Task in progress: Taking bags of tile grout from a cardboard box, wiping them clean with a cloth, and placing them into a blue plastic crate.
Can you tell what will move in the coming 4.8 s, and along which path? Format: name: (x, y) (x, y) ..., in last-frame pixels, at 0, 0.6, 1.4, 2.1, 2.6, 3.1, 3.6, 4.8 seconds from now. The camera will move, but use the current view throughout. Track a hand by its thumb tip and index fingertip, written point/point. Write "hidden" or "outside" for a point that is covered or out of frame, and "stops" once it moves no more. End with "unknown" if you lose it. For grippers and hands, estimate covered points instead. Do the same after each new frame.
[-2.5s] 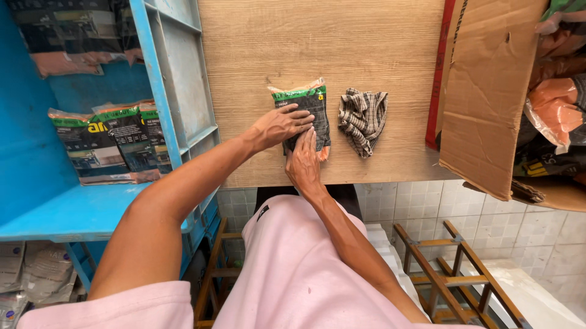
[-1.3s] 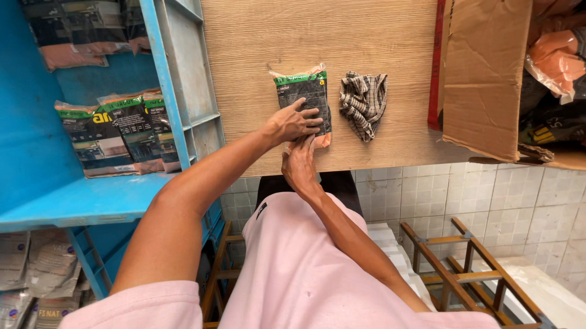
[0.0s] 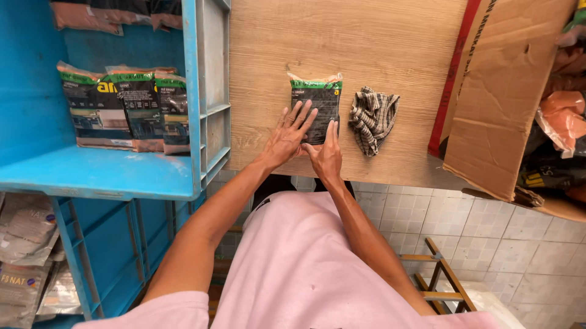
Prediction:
left hand: (306, 139)/(317, 111) (308, 132)/(333, 111) (308, 136)/(316, 133) (306, 136)/(323, 134) (318, 139)/(332, 133) (298, 128)/(311, 116) (308, 117)/(311, 100) (301, 127)/(306, 91)
right hand: (303, 147)/(332, 121) (308, 141)/(337, 123) (296, 158)/(307, 141) (297, 160)/(312, 137) (302, 162)/(313, 139) (320, 139)/(315, 112) (313, 120)/(314, 109) (307, 118)/(315, 92)

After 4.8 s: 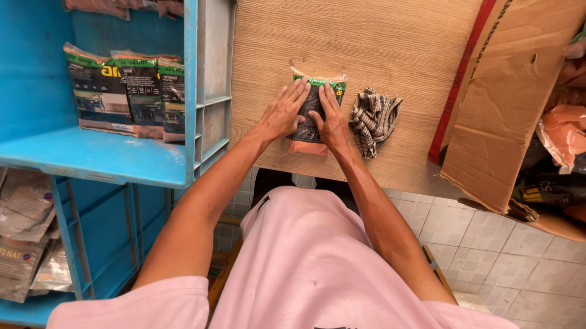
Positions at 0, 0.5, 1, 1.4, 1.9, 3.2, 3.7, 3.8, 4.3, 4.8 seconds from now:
left hand: (302, 122)/(309, 86) (298, 121)/(312, 85) (306, 105)/(316, 90) (305, 109)/(316, 90) (304, 110)/(318, 84) (318, 97)/(320, 76) (316, 99)/(313, 80) (312, 106)/(309, 86) (314, 115)/(310, 93) (311, 101)/(312, 79)
right hand: (310, 113)/(319, 87) (307, 119)/(317, 91) (316, 111)/(315, 93) (314, 109)/(314, 92) (307, 117)/(316, 90) (316, 100)/(321, 83) (321, 106)/(325, 89) (325, 112)/(332, 94) (324, 113)/(333, 96) (313, 104)/(319, 88)

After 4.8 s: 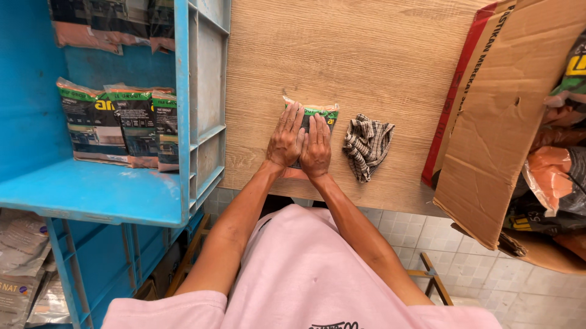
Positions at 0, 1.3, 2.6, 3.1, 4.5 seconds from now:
left hand: (304, 128)/(304, 107) (311, 125)/(318, 110) (305, 145)/(310, 129) (305, 139)/(313, 126) (299, 155)/(303, 125)
right hand: (306, 132)/(311, 116) (312, 130)/(320, 113) (310, 152)/(306, 139) (298, 152)/(306, 135) (296, 166)/(299, 139)

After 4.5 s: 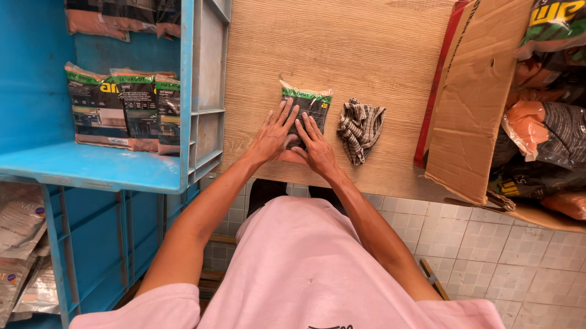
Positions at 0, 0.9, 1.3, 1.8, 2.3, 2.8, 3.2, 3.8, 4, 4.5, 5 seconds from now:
black and green bag of tile grout: (301, 123) (303, 121) (303, 120) (304, 120) (303, 121) (302, 122) (315, 116) stops
checkered cloth: (360, 128) (361, 125) (307, 127) (308, 109) (321, 98) (318, 98) (330, 102) (332, 116) (333, 105) (341, 100) (302, 81)
left hand: (295, 139)/(298, 108) (293, 141)/(292, 113) (295, 147)/(292, 109) (297, 148)/(291, 107) (299, 148)/(292, 108) (301, 145)/(292, 110) (317, 122)/(305, 97) (316, 120)/(307, 98) (315, 117)/(305, 96) (321, 141)/(302, 113) (315, 141)/(303, 115)
right hand: (292, 149)/(294, 122) (353, 131)/(372, 110) (304, 141)/(302, 124) (309, 120)/(311, 102) (320, 114)/(323, 94) (322, 112)/(321, 90) (331, 116)/(333, 93) (333, 129)/(333, 109) (334, 118)/(336, 95) (347, 114)/(344, 91) (296, 88)/(288, 73)

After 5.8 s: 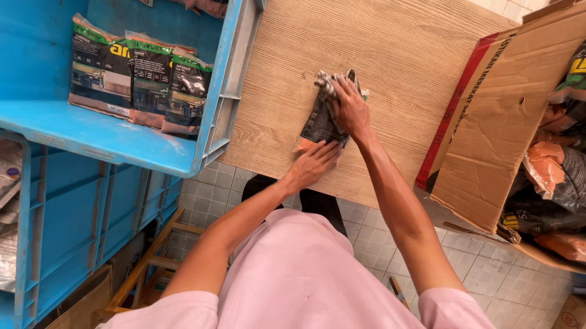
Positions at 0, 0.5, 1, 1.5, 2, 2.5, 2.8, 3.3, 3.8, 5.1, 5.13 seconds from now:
black and green bag of tile grout: (331, 119) (333, 121) (339, 116) (337, 115) (337, 119) (334, 118) (336, 117) (337, 118) (343, 118) (331, 124) (330, 124)
checkered cloth: (337, 89) (329, 97) (323, 121) (327, 128) (328, 146) (349, 147) (383, 145) (383, 156) (383, 156) (352, 136) (351, 136)
left hand: (328, 163)/(340, 154) (325, 160)/(338, 151) (327, 157)/(331, 157) (306, 153)/(316, 150) (333, 101)/(342, 82) (332, 100)/(339, 80) (330, 113)/(337, 89) (322, 126)/(321, 105) (331, 115)/(331, 127) (329, 153)/(329, 112) (330, 153)/(328, 113)
right hand: (332, 99)/(332, 83) (318, 116)/(318, 98) (314, 136)/(311, 123) (310, 150)/(306, 136) (311, 160)/(312, 145) (342, 166)/(344, 142) (363, 165)/(380, 137) (331, 130)/(342, 139) (319, 143)/(324, 136) (333, 144)/(341, 126) (334, 143)/(341, 124)

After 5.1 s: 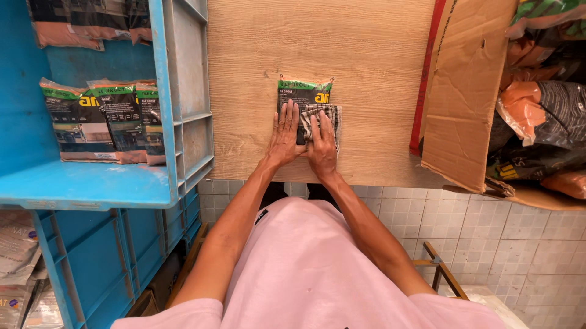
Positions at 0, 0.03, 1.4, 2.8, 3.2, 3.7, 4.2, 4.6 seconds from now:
checkered cloth: (322, 125) (321, 125) (320, 82) (332, 81) (328, 82) (341, 77) (341, 93) (342, 104)
right hand: (310, 136)/(312, 117) (311, 135)/(312, 115) (297, 102)/(285, 84) (312, 93)/(306, 81) (310, 92)/(302, 84) (333, 81)/(327, 73) (328, 118)/(322, 89) (332, 122)/(324, 106)

